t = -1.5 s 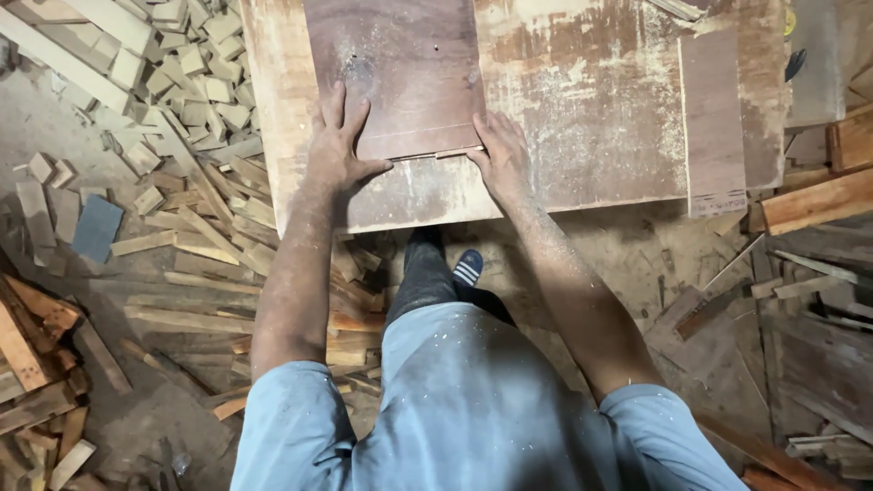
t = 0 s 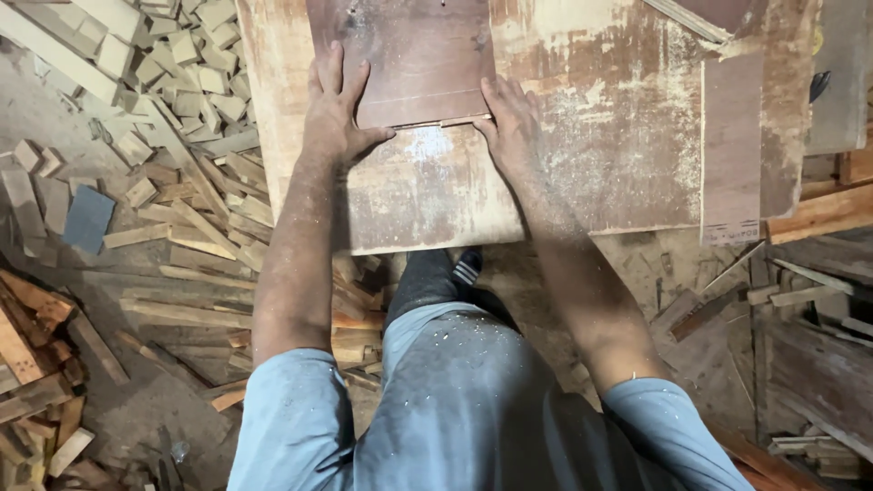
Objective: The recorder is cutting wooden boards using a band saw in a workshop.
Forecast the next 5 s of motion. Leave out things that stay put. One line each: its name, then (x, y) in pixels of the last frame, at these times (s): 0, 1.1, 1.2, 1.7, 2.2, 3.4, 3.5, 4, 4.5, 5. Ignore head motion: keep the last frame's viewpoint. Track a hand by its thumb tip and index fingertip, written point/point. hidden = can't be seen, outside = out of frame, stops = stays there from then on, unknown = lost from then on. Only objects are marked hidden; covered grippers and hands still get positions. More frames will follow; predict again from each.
reddish-brown plywood board stack with dark knot: (402, 48) (397, 34) (397, 36) (399, 33) (399, 13) (411, 130) (415, 144) (421, 134) (421, 97) (420, 86)
left hand: (391, 141)/(364, 62) (381, 119)/(355, 38) (380, 118)/(355, 37) (375, 99)/(350, 18) (375, 69)/outside (453, 252)/(421, 203) (440, 249)/(412, 205) (402, 218)/(377, 152) (404, 190)/(379, 119) (404, 185)/(375, 114)
right hand: (471, 124)/(485, 79) (392, 112)/(397, 54) (391, 110)/(396, 53) (388, 93)/(393, 34) (387, 63)/(393, 2) (462, 175)/(462, 142) (486, 175)/(497, 139) (499, 203)/(509, 164) (508, 170)/(517, 131) (506, 159)/(515, 118)

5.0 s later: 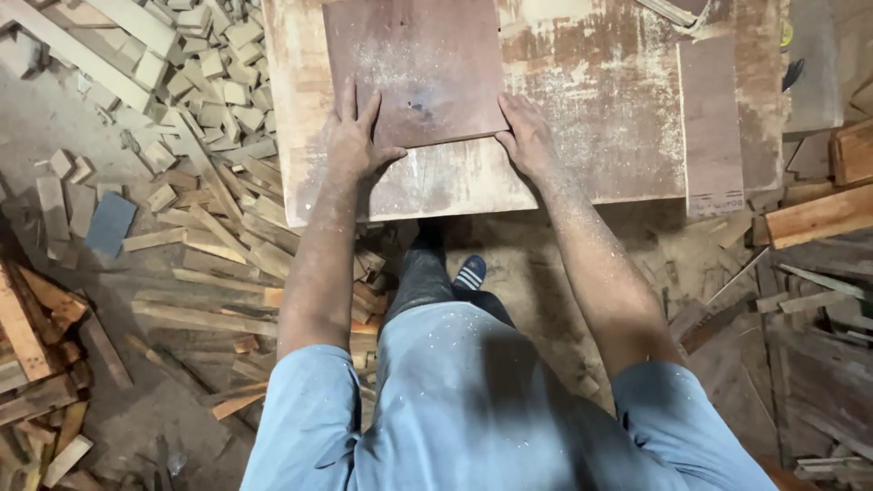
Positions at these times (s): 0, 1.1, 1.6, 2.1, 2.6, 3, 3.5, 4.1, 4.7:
reddish-brown plywood board stack with dark knot: (416, 65) (416, 72) (418, 76) (421, 74) (425, 66) (426, 57) (427, 46) (416, 26) (421, 151)
narrow plywood offcut strip: hidden hidden hidden hidden hidden hidden hidden (490, 16) (502, 141)
left hand: (401, 159)/(376, 91) (400, 151)/(373, 82) (397, 143)/(371, 71) (396, 130)/(368, 59) (393, 104)/(365, 43) (394, 85)/(363, 44) (397, 71)/(367, 39) (397, 70)/(363, 2) (410, 237)/(393, 182)
right hand: (496, 135)/(502, 94) (494, 128)/(500, 84) (493, 119)/(499, 77) (487, 105)/(497, 64) (489, 89)/(496, 47) (487, 69)/(493, 24) (488, 51)/(489, 9) (490, 44)/outside (510, 217)/(517, 180)

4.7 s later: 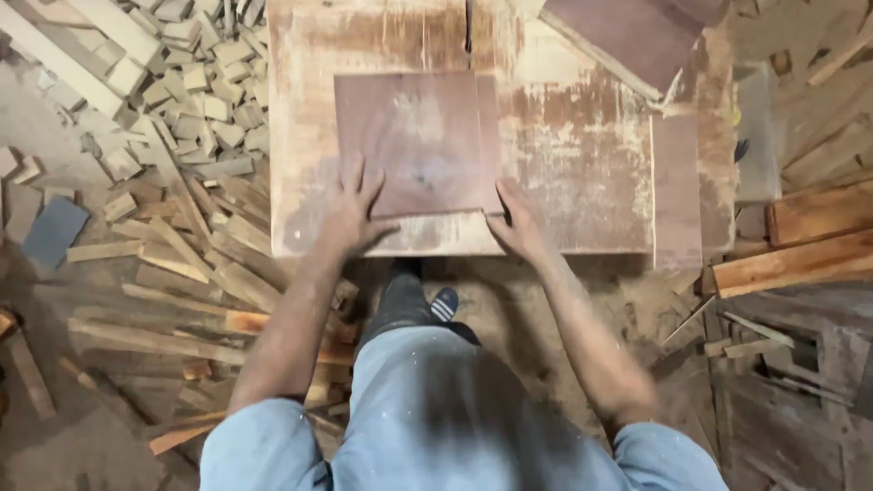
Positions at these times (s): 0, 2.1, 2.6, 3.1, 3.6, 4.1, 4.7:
reddish-brown plywood board stack with nails and dark streak: (634, 33) (634, 33) (634, 33) (649, 22) (682, 126) (539, 254) (486, 209)
left hand: (392, 229)/(378, 173) (442, 349)/(441, 340) (564, 251)/(560, 224) (556, 56)/(528, 17) (575, 192)/(554, 164) (477, 281)/(455, 243) (447, 288)/(432, 235)

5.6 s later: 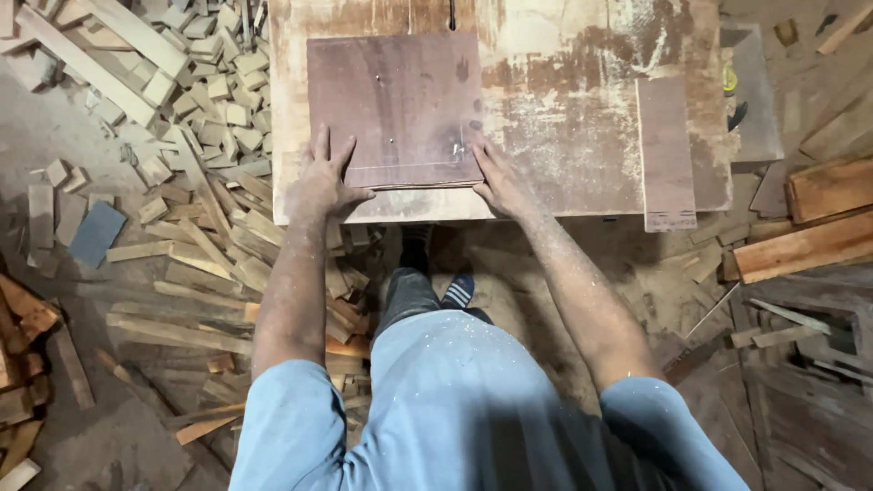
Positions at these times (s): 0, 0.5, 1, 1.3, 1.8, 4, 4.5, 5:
reddish-brown plywood board stack with nails and dark streak: (396, 109) (395, 98) (396, 100) (398, 103) (400, 104) (403, 60) (399, 47) (357, 73)
bunch of plywood offcut strips: hidden hidden hidden hidden hidden (474, 63) (483, 51) (494, 44)
left hand: (369, 202)/(352, 137) (372, 193)/(354, 130) (373, 189)/(355, 125) stops
right hand: (474, 190)/(477, 143) (478, 179)/(481, 132) (481, 174)/(482, 127) (481, 175)/(482, 126) (479, 171)/(481, 120) (476, 87)/(478, 35) (483, 81)/(488, 35) (502, 59)/(514, 23)

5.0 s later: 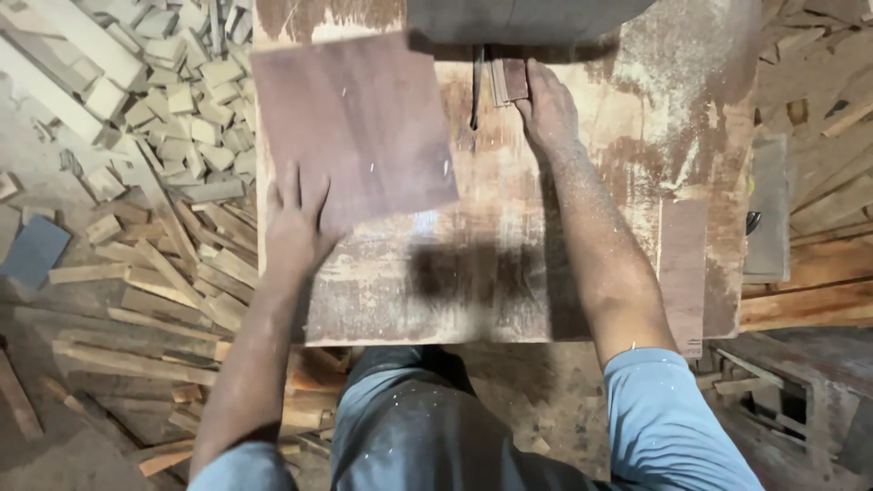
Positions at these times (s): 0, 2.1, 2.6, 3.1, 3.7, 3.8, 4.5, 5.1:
reddish-brown plywood board stack with nails and dark streak: (357, 132) (332, 162) (389, 208) (378, 181) (380, 172) stops
left hand: (345, 234)/(326, 176) (286, 198)/(237, 150) (366, 271)/(334, 220) (355, 268)/(338, 200) (358, 262)/(339, 195) (358, 262)/(339, 195) (355, 258)/(336, 191) (355, 247)/(333, 178)

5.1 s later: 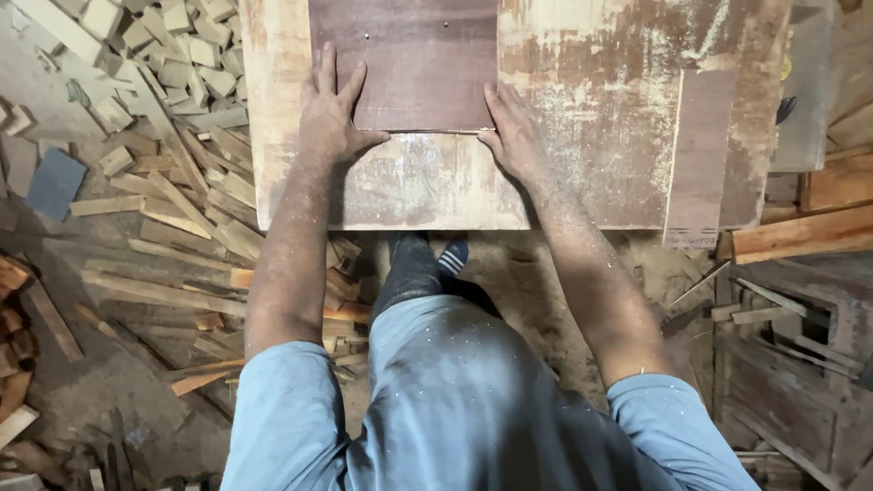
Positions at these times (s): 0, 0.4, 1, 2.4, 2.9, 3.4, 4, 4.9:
reddish-brown plywood board stack with nails and dark streak: (405, 55) (407, 54) (411, 53) (423, 42) (424, 34) (424, 20) (418, 2) (363, 89)
bunch of thin plywood offcut strips: hidden hidden hidden hidden hidden (488, 9) outside (512, 8)
left hand: (384, 144)/(362, 63) (385, 137)/(362, 57) (385, 121)/(361, 40) (386, 76)/(355, 20) (389, 60)/(355, 19) (388, 42)/(351, 12) (388, 55)/outside (361, 189)/(334, 131)
right hand: (479, 136)/(491, 85) (481, 128)/(492, 75) (481, 113)/(493, 57) (483, 75)/(499, 17) (481, 55)/outside (487, 39)/outside (493, 40)/outside (501, 54)/(517, 12)

